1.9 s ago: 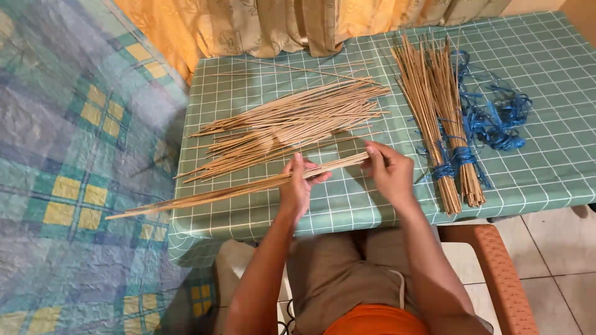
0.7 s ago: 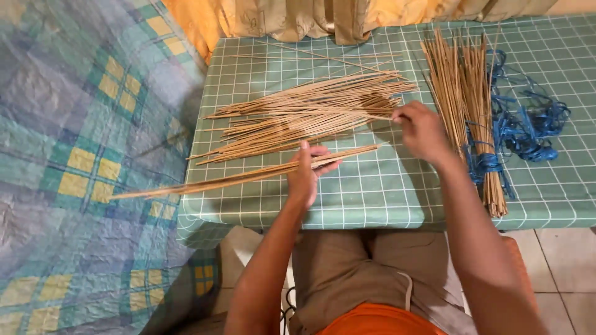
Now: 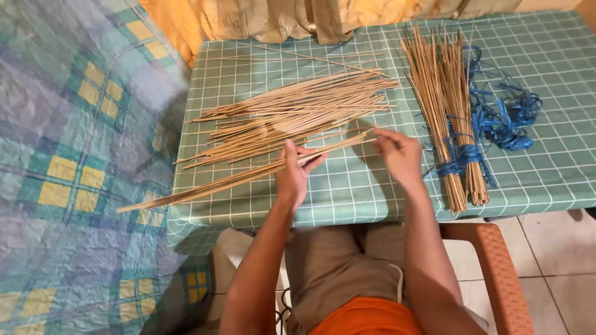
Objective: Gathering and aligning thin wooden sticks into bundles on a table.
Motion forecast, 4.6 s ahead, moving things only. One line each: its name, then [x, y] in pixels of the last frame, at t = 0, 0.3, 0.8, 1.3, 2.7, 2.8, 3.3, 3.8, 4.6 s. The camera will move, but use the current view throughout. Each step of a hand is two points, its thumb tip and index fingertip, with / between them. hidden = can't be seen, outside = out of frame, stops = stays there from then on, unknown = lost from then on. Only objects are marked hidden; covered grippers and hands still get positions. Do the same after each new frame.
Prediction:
untied bundle of thin wooden sticks: [250, 175] [245, 177] [246, 179] [246, 173] [242, 175] [241, 176] [240, 169] [242, 167] [233, 171]
left hand: [285, 143]/[305, 154] [285, 144]/[305, 156] [282, 144]/[303, 153] [294, 148]/[312, 152] [282, 145]/[300, 156] [283, 145]/[301, 157] [290, 143]/[310, 158] [290, 142]/[310, 143] [294, 142]/[307, 135]
right hand: [382, 139]/[372, 133] [362, 149]/[354, 142] [373, 133]/[370, 135] [367, 148]/[365, 144] [382, 129]/[406, 96] [375, 115]/[391, 92] [370, 110]/[367, 106] [386, 119]/[383, 119] [353, 139]/[345, 141]

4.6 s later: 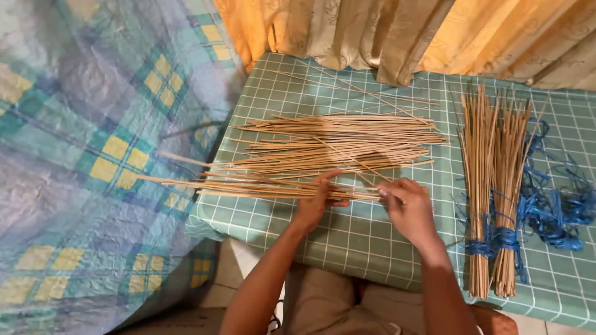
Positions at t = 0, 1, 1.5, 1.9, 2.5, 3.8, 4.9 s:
untied bundle of thin wooden sticks: [261, 190] [271, 199] [269, 201] [279, 191] [279, 188] [281, 199] [279, 192]
few thin wooden sticks: [354, 161] [354, 161] [364, 179] [365, 162] hidden hidden hidden
left hand: [326, 178]/[340, 172] [322, 182]/[336, 189] [319, 181]/[334, 187] [330, 186]/[345, 195] [340, 190]/[348, 187] [322, 184]/[335, 188] [325, 182]/[330, 187]
right hand: [386, 192]/[377, 193] [396, 215]/[405, 190] [405, 207]/[410, 200] [417, 204]/[416, 203] [404, 226]/[394, 219] [387, 226]/[407, 194] [407, 168]/[404, 150]

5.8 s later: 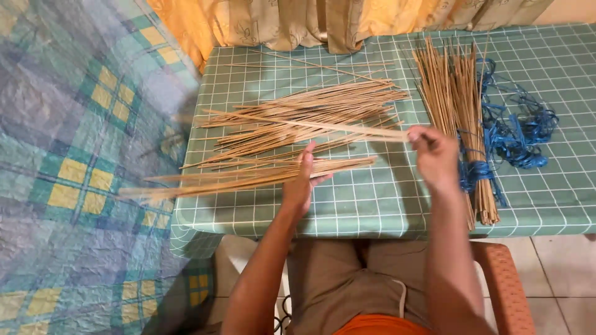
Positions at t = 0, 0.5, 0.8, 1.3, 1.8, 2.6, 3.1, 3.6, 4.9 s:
few thin wooden sticks: [312, 126] [268, 162] [267, 164] hidden hidden hidden hidden hidden hidden
few thin wooden sticks: [312, 149] [312, 149] [312, 149] [312, 149] [312, 149] [312, 149] [312, 149] [315, 163] hidden
left hand: [308, 152]/[313, 146] [310, 158]/[313, 159] [306, 157]/[309, 161] [302, 160]/[303, 162] [301, 156]/[311, 164] [288, 154]/[307, 152] [301, 158]/[320, 159] [308, 159]/[322, 164] [310, 156]/[311, 159]
right hand: [413, 135]/[407, 134] [383, 156]/[383, 148] [391, 153]/[391, 151] [377, 166]/[403, 129] [364, 166]/[369, 144] [387, 154]/[395, 136] [366, 151]/[365, 136] [390, 148]/[383, 145] [409, 154]/[411, 140]

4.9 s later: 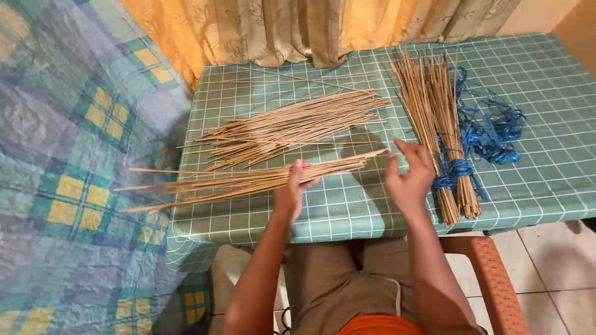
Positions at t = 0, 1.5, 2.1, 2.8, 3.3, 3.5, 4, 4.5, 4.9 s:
untied bundle of thin wooden sticks: [253, 181] [245, 188] [246, 186] [245, 183] [245, 181] [243, 182] [239, 184] [250, 187] [248, 188]
left hand: [300, 162]/[302, 166] [308, 165]/[309, 160] [298, 162]/[300, 166] [294, 163]/[291, 166] [291, 164]/[291, 167] [291, 163]/[292, 169] [287, 162]/[301, 169] [305, 166]/[316, 159] [305, 169]/[317, 159]
right hand: [392, 155]/[393, 143] [372, 161]/[361, 160] [378, 162]/[401, 129] [367, 173]/[373, 137] [352, 171]/[350, 155] [345, 171]/[346, 158] [343, 167]/[341, 164] [354, 165]/[352, 161] [352, 165]/[351, 163]

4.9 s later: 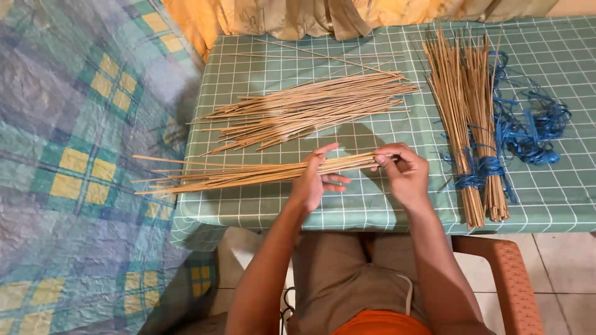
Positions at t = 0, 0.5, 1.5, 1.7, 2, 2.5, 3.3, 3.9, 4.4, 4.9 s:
untied bundle of thin wooden sticks: [261, 173] [252, 171] [253, 173] [254, 174] [257, 174] [253, 174] [256, 171] [250, 170] stops
single thin wooden stick: hidden hidden [325, 133] [310, 147] [302, 159] hidden hidden hidden hidden hidden
left hand: [323, 156]/[336, 147] [315, 157]/[326, 150] [322, 160]/[321, 133] [326, 159]/[325, 134] [330, 158]/[340, 152] [319, 151]/[325, 155] [312, 151]/[326, 160] [316, 150]/[329, 161] [320, 149]/[330, 163] [321, 150]/[331, 163]
right hand: [376, 156]/[374, 153] [394, 114]/[392, 110] [405, 144]/[398, 141] [406, 150]/[395, 148] [399, 158]/[387, 158] [412, 152]/[411, 142] [395, 159]/[397, 134] [394, 146]/[384, 129] [375, 118]/[370, 111] [394, 120]/[385, 113]

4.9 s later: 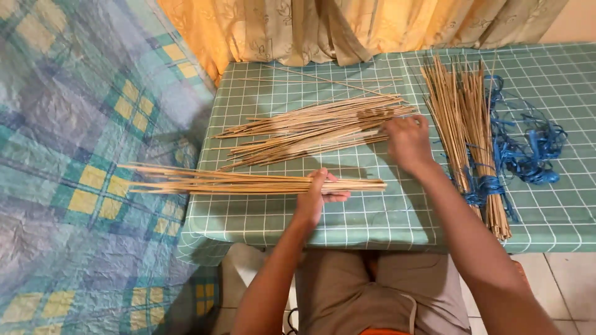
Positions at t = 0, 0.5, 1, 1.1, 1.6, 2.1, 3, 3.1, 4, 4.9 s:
untied bundle of thin wooden sticks: [256, 184] [259, 188] [257, 177] [257, 177] [265, 175] [254, 186] [251, 192] [252, 193] [263, 187] [257, 185]
few thin wooden sticks: [317, 142] [330, 154] [335, 147] [345, 142] [355, 134] hidden hidden hidden hidden hidden
single thin wooden stick: hidden hidden hidden hidden hidden hidden [279, 172] [279, 172] [364, 139] hidden
left hand: [324, 169]/[333, 181] [319, 168]/[333, 166] [323, 171]/[324, 160] [323, 170]/[324, 160] [333, 173]/[340, 168] [327, 170]/[340, 173] [315, 168]/[326, 170] [312, 167]/[324, 169] [318, 169]/[323, 155] [317, 169]/[327, 161]
right hand: [393, 141]/[384, 134] [404, 172]/[394, 170] [408, 179]/[398, 172] [419, 180]/[408, 170] [424, 178]/[407, 166] [376, 183]/[372, 176] [384, 184]/[387, 156] [390, 180]/[384, 162] [422, 165]/[418, 163] [393, 162]/[388, 154]

